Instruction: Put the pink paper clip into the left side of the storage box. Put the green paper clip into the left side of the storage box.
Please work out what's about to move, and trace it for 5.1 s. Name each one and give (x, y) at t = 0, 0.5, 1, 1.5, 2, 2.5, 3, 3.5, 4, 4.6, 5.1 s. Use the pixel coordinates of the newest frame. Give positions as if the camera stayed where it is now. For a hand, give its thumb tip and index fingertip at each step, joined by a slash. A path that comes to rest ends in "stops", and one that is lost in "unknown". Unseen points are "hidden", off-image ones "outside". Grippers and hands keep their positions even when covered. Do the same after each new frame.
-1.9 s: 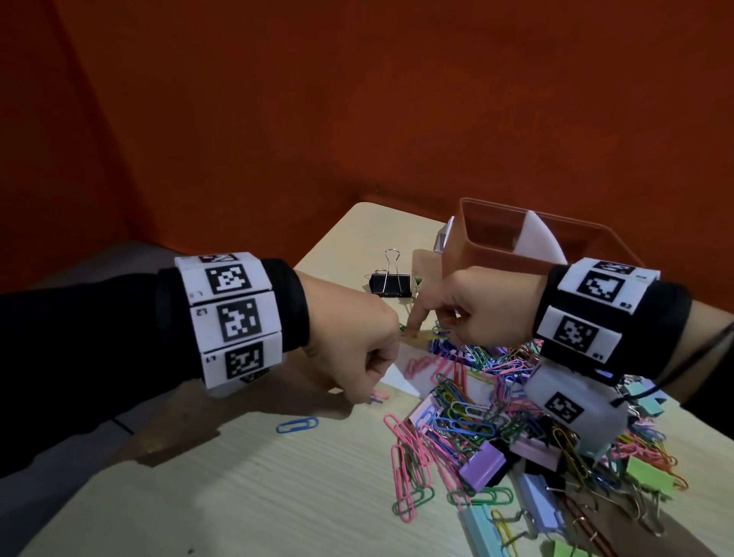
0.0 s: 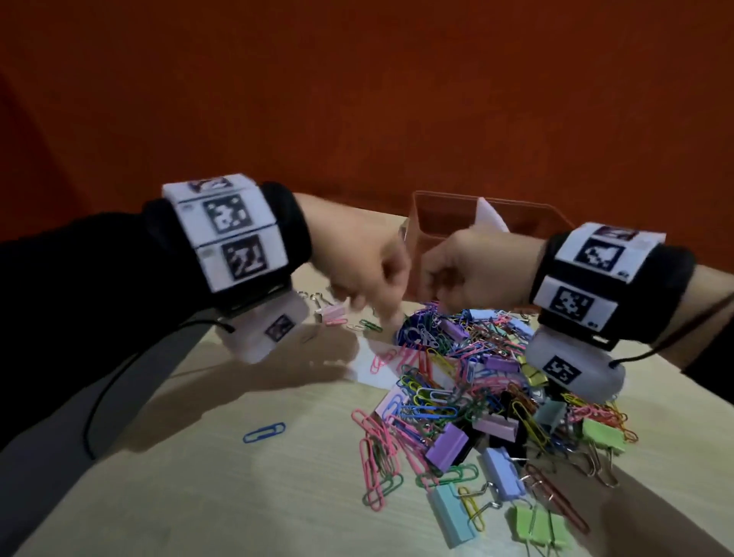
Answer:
blue paper clip: (264, 433) (275, 422) (284, 413) (315, 380) hidden hidden hidden hidden hidden hidden hidden
large pink paper clip: (385, 358) (385, 358) (385, 358) (385, 358) (385, 358) (428, 307) (446, 330) (450, 312) hidden hidden hidden
small pink paper clip: hidden hidden hidden hidden hidden (378, 361) (378, 361) (381, 354) (392, 280) hidden hidden
green paper clip: hidden hidden (403, 364) (403, 364) (403, 364) (403, 364) (403, 364) (403, 364) (403, 364) (423, 323) (438, 291)
right hand: (441, 307)/(423, 303) (423, 363)/(402, 354) (424, 342)/(419, 342) (406, 327)/(393, 332) (403, 328)/(409, 334) (438, 300)/(419, 308) (425, 323)/(423, 325) (443, 308)/(421, 311) (413, 361)/(410, 342) (421, 301)/(424, 316) (449, 295)/(440, 299)

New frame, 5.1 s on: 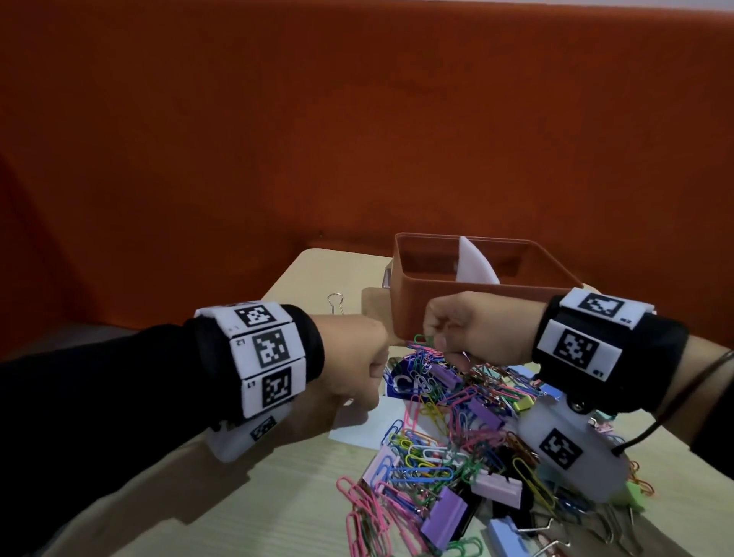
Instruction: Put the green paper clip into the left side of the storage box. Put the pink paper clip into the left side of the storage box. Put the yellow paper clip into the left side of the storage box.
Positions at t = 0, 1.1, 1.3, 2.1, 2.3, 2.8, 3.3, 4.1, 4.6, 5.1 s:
green paper clip: (422, 339) (449, 234) hidden hidden hidden hidden hidden hidden hidden hidden
left hand: (372, 396)/(364, 395) (417, 232)/(434, 240) (420, 241)/(441, 243) (329, 378)/(334, 367) (335, 375)/(338, 372) (339, 383)/(339, 371) (351, 349)/(341, 361) (362, 380)/(358, 374) (349, 339)/(346, 333) (406, 257)/(419, 264)
right hand: (437, 339)/(428, 345) (455, 229)/(446, 232) (453, 231)/(444, 232) (392, 352)/(374, 355) (403, 382)/(379, 368) (391, 372)/(373, 382) (425, 343)/(401, 361) (387, 391)/(403, 373) (401, 333)/(415, 348) (428, 251)/(434, 254)

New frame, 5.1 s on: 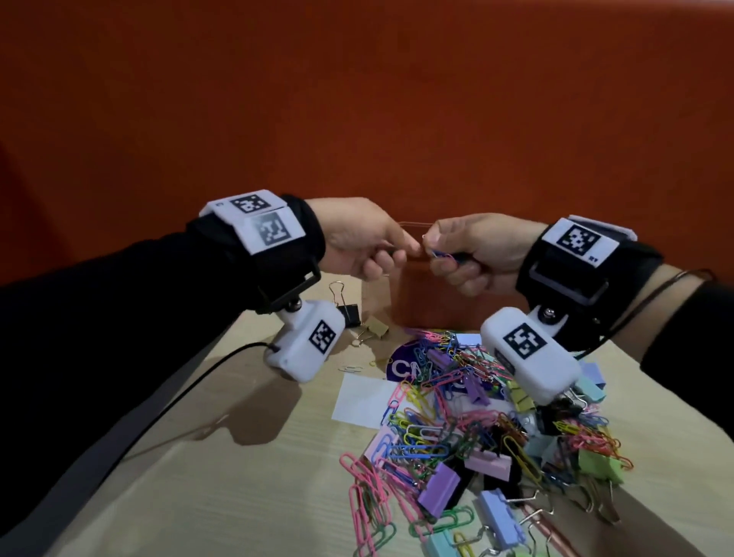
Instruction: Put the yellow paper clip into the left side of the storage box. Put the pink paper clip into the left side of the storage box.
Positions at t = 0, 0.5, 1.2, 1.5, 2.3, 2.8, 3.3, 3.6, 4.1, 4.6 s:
left hand: (406, 247)/(418, 254) (425, 230)/(435, 232) (312, 374)/(307, 357) (304, 370)/(308, 363) (375, 368)/(360, 358) (360, 367)/(354, 360) (344, 369)/(343, 361) (323, 367)/(305, 342) (312, 368)/(311, 357) (310, 377)/(308, 361)
right hand: (428, 241)/(433, 244) (435, 234)/(444, 242) (436, 354)/(419, 349) (432, 380)/(413, 370) (431, 329)/(408, 336) (428, 305)/(406, 323) (425, 376)/(398, 363) (424, 365)/(411, 363) (421, 352)/(402, 339) (417, 354)/(388, 354)

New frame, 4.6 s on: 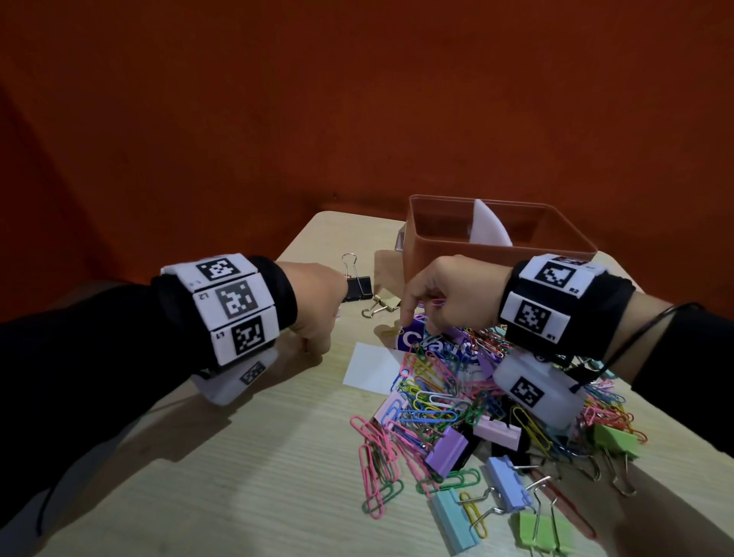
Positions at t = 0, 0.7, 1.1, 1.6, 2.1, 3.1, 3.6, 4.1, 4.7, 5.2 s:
pink paper clip: hidden hidden hidden hidden hidden (386, 361) (386, 361) (386, 361) (433, 321) (472, 287)
left hand: (322, 345)/(320, 330) (375, 286)/(363, 303) (449, 193)/(454, 204) (462, 189)/(467, 202) (429, 285)/(427, 285) (405, 340)/(402, 327) (404, 289)/(403, 310) (404, 343)/(409, 341) (403, 322)/(387, 327) (404, 282)/(412, 316)
right hand: (428, 325)/(399, 325) (434, 279)/(425, 282) (467, 178)/(465, 184) (482, 169)/(466, 181) (451, 239)/(451, 244) (452, 298)/(445, 297) (458, 273)/(445, 280) (439, 253)/(467, 276) (424, 376)/(448, 355) (441, 286)/(466, 288)

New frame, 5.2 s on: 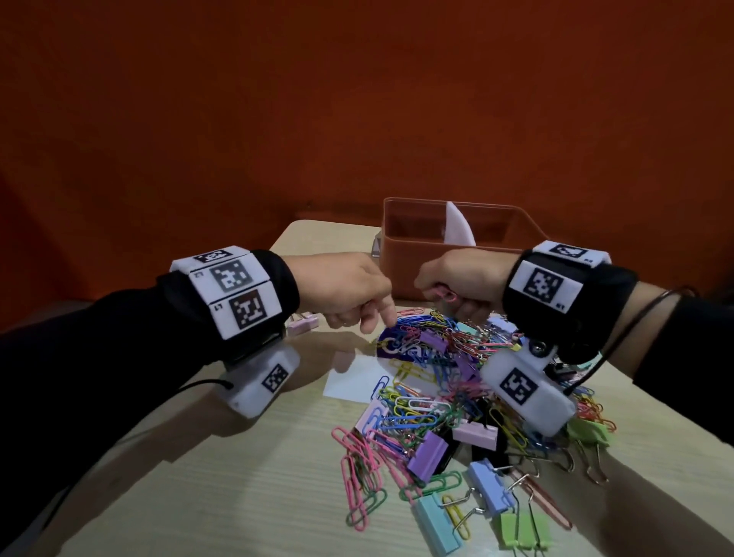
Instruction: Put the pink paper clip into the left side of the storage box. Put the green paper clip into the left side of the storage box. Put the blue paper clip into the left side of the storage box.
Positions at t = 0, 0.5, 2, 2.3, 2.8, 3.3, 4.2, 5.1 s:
left hand: (380, 290)/(389, 323) (425, 354)/(421, 355) (407, 244)/(428, 234) (423, 253)/(429, 238) (397, 314)/(399, 315) (427, 347)/(410, 325) (414, 320)/(407, 328) (406, 327)/(401, 335)
right hand: (416, 291)/(440, 292) (433, 283)/(427, 277) (447, 215)/(423, 207) (431, 231)/(429, 200) (434, 280)/(430, 282) (453, 334)/(461, 326) (457, 336)/(446, 323) (436, 359)/(439, 328)

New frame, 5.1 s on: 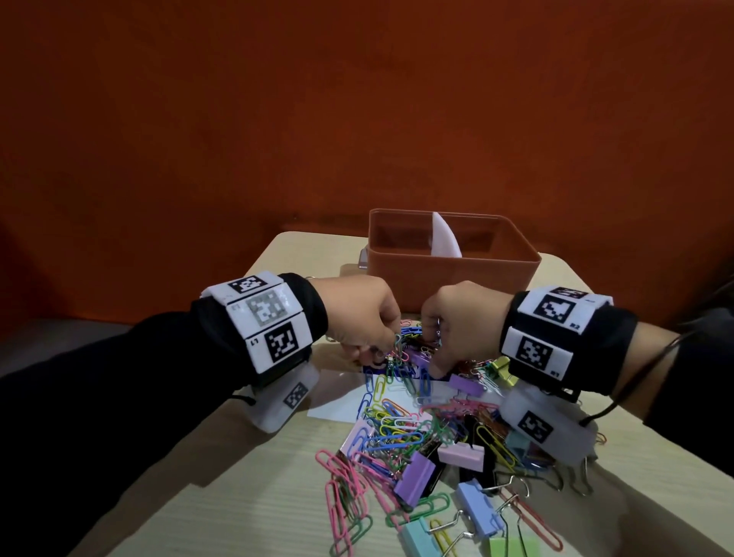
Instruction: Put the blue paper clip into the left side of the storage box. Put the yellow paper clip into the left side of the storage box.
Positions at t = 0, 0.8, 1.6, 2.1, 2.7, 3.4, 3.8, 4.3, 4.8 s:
blue-green paper clip bunch: (396, 348) (400, 344) (403, 335) (408, 262) (404, 227) hidden hidden hidden hidden
left hand: (392, 341)/(387, 350) (394, 337)/(390, 346) (395, 329)/(395, 338) (395, 260)/(403, 268) (399, 226)/(402, 225) (406, 314)/(398, 306) (383, 367)/(381, 353) (381, 365)/(384, 356) (370, 362)/(376, 361)
right hand: (423, 374)/(426, 341) (437, 373)/(419, 348) (445, 343)/(424, 355) (440, 316)/(421, 302) (442, 205)/(437, 195) (446, 339)/(430, 337) (439, 360)/(423, 355) (442, 340)/(423, 350) (451, 329)/(447, 343)

